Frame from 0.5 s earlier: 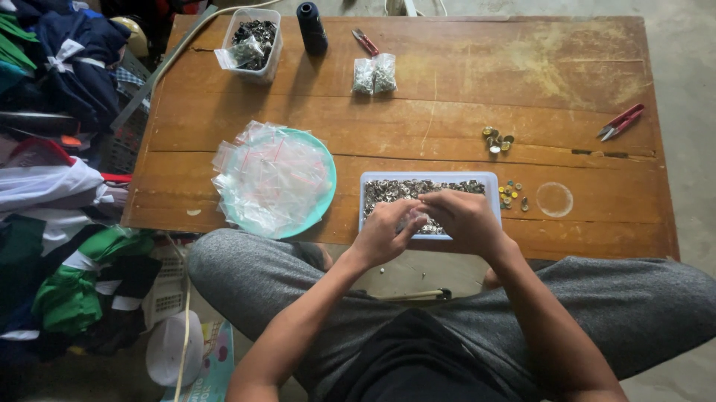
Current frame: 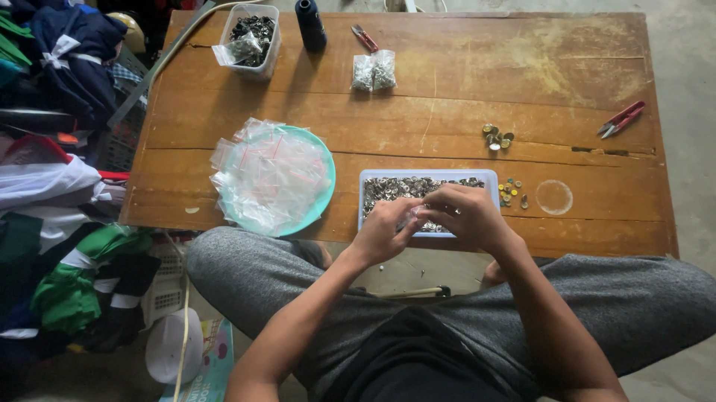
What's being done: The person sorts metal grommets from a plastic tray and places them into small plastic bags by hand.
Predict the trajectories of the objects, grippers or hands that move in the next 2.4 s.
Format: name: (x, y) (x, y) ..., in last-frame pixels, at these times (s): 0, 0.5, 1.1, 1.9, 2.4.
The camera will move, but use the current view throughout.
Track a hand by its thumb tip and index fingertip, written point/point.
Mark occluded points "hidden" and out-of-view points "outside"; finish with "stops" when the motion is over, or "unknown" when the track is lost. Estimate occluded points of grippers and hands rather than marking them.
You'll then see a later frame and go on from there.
left hand: (424, 221)/(427, 203) (427, 220)/(426, 203) (424, 219)/(425, 203) (428, 220)/(417, 182) (424, 226)/(422, 212)

